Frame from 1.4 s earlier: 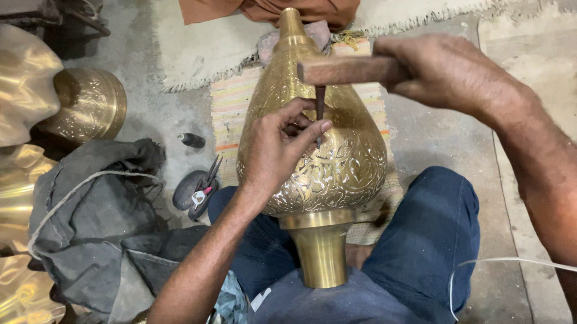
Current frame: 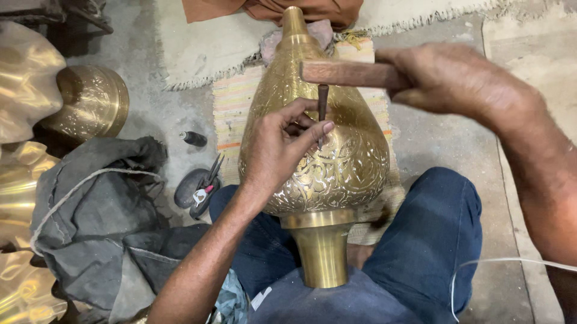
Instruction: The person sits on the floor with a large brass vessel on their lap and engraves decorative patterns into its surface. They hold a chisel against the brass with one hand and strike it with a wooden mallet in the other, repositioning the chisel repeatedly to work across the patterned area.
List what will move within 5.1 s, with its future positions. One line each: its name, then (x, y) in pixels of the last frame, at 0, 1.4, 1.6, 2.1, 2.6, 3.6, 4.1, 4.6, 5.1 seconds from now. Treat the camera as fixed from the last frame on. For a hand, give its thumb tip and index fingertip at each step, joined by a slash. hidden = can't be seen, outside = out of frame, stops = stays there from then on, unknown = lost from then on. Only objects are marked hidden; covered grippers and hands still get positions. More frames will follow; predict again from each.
brown wooden mallet stick: (371, 75) (392, 42) (384, 40) (374, 44) (386, 39) (409, 37) (440, 29) (382, 72) (381, 79)
right hand: (398, 98)/(396, 77) (381, 81)/(392, 76) (373, 78)/(372, 43) (389, 77)/(404, 65) (384, 80)/(388, 52) (389, 68)/(397, 42) (398, 43)/(404, 37) (411, 86)/(414, 66) (398, 97)/(403, 77)

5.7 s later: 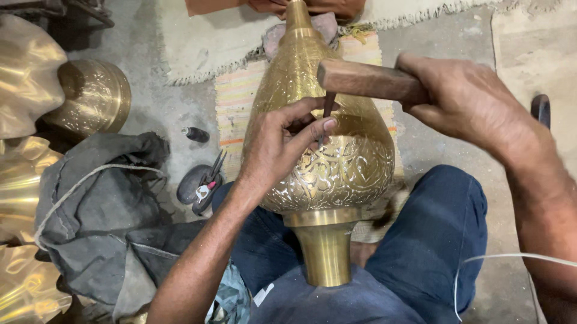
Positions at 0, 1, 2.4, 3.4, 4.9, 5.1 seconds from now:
metal chisel: (326, 115) (233, 104) (345, 110) (345, 113) stops
brown wooden mallet stick: (386, 83) (401, 96) (374, 106) (424, 77) (399, 97) (412, 77)
left hand: (332, 125)/(329, 106) (244, 105)/(246, 92) (351, 126)/(347, 101) (349, 127)/(346, 108) (350, 134)/(343, 117) (348, 133)/(343, 114)
right hand: (411, 102)/(414, 78) (389, 123)/(402, 90) (346, 143)/(373, 96) (425, 99)/(433, 85) (412, 118)/(420, 94) (408, 107)/(408, 86)

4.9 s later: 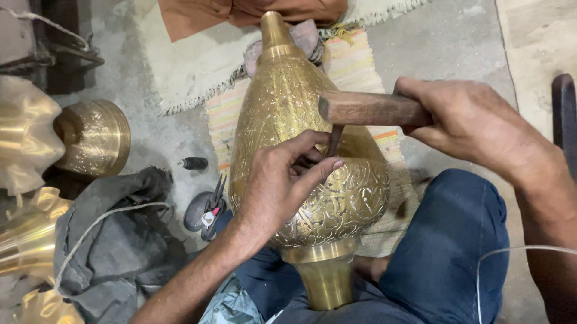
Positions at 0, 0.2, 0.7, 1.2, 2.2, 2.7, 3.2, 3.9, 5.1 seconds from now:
brown wooden mallet stick: (389, 110) (399, 88) (391, 100) (388, 104) (395, 92) (424, 74) (393, 112) (460, 68) (406, 122)
left hand: (336, 165)/(328, 144) (335, 162)/(328, 140) (333, 157)/(328, 134) (333, 155)/(327, 135) (333, 156)/(328, 133) (333, 155)/(328, 133) (335, 155)/(333, 134) (336, 154)/(337, 131) (343, 154)/(342, 129)
right hand: (407, 131)/(411, 105) (399, 122)/(397, 98) (415, 118)/(421, 102) (405, 127)/(404, 107) (408, 114)/(410, 96) (415, 100)/(417, 79) (406, 138)/(415, 121) (427, 111)/(429, 114) (412, 144)/(416, 124)

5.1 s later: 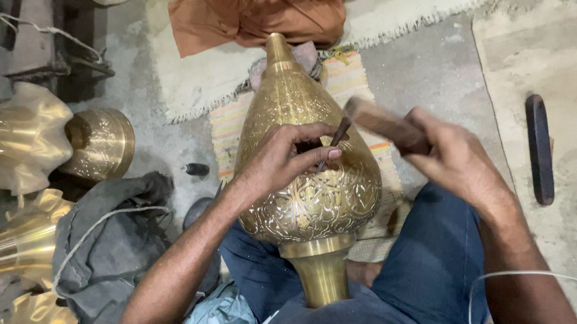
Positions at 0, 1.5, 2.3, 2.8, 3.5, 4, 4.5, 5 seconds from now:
metal chisel: (334, 143) (337, 144) (339, 144) (340, 144) (326, 130) (333, 140) stops
brown wooden mallet stick: (397, 131) (408, 123) (461, 108) (458, 105) (382, 144) (398, 107) (469, 86) (392, 126)
left hand: (340, 154)/(339, 134) (339, 157)/(344, 138) (339, 157)/(346, 140) (339, 157)/(345, 140) (323, 141)/(328, 123) (333, 156)/(339, 137) (335, 154)/(338, 136) (335, 151)/(339, 133)
right hand: (402, 150)/(406, 132) (402, 144)/(411, 132) (413, 136)/(416, 139) (413, 131)/(415, 133) (391, 167)/(391, 139) (408, 133)/(415, 99) (425, 107)/(434, 110) (398, 155)/(402, 129)

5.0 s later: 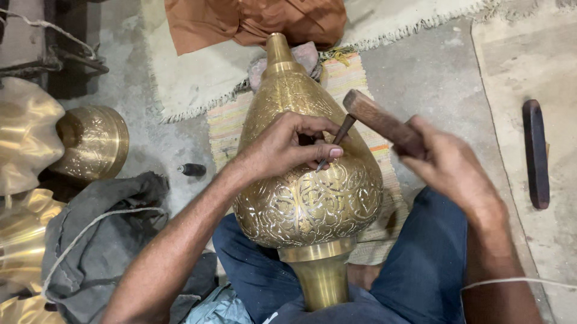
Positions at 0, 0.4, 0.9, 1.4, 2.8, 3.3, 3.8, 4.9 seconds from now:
metal chisel: (336, 141) (338, 141) (340, 141) (339, 143) (341, 143) (343, 144) (345, 142) (236, 187)
brown wooden mallet stick: (393, 130) (461, 98) (438, 116) (423, 124) (425, 126) (399, 136) (408, 132) (385, 158)
left hand: (337, 154)/(341, 136) (337, 154)/(342, 136) (339, 155)/(345, 137) (340, 155)/(348, 136) (341, 154)/(352, 140) (341, 155)/(353, 137) (344, 151)/(356, 132) (239, 177)/(246, 175)
right hand: (399, 158)/(403, 133) (418, 130)/(425, 130) (413, 142)/(428, 143) (411, 149)/(420, 136) (407, 154)/(414, 144) (408, 165)/(416, 143) (421, 165)/(429, 143) (365, 175)/(376, 147)

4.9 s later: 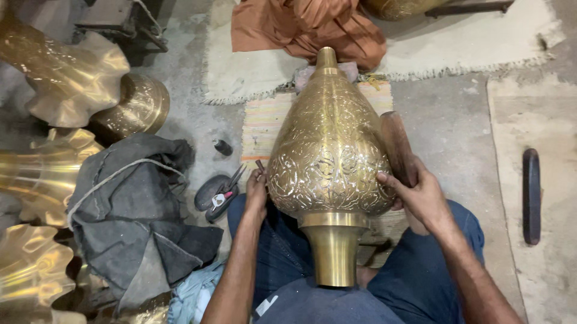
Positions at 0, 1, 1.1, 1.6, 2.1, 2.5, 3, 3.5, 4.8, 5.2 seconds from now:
metal chisel: (261, 168) (323, 139) (341, 140) (345, 139) (346, 139) (347, 140) (348, 141) (348, 142) stops
brown wooden mallet stick: (403, 167) (425, 158) (402, 151) (389, 129) (403, 98) (403, 97) (396, 116) (398, 115) (404, 107) (395, 125)
left hand: (267, 160)/(272, 161) (331, 148)/(327, 132) (346, 150)/(342, 130) (349, 152)/(344, 130) (348, 152)/(346, 131) (349, 153)/(346, 132) (350, 152)/(347, 133) (352, 153)/(345, 134) stops
right hand: (383, 176)/(395, 158) (406, 173)/(422, 168) (407, 173)/(415, 148) (402, 145)/(402, 128) (415, 116)/(418, 94) (406, 123)/(409, 100) (418, 132)/(422, 118) (420, 126)/(421, 115) (415, 138)/(416, 120) (416, 143)/(421, 130)

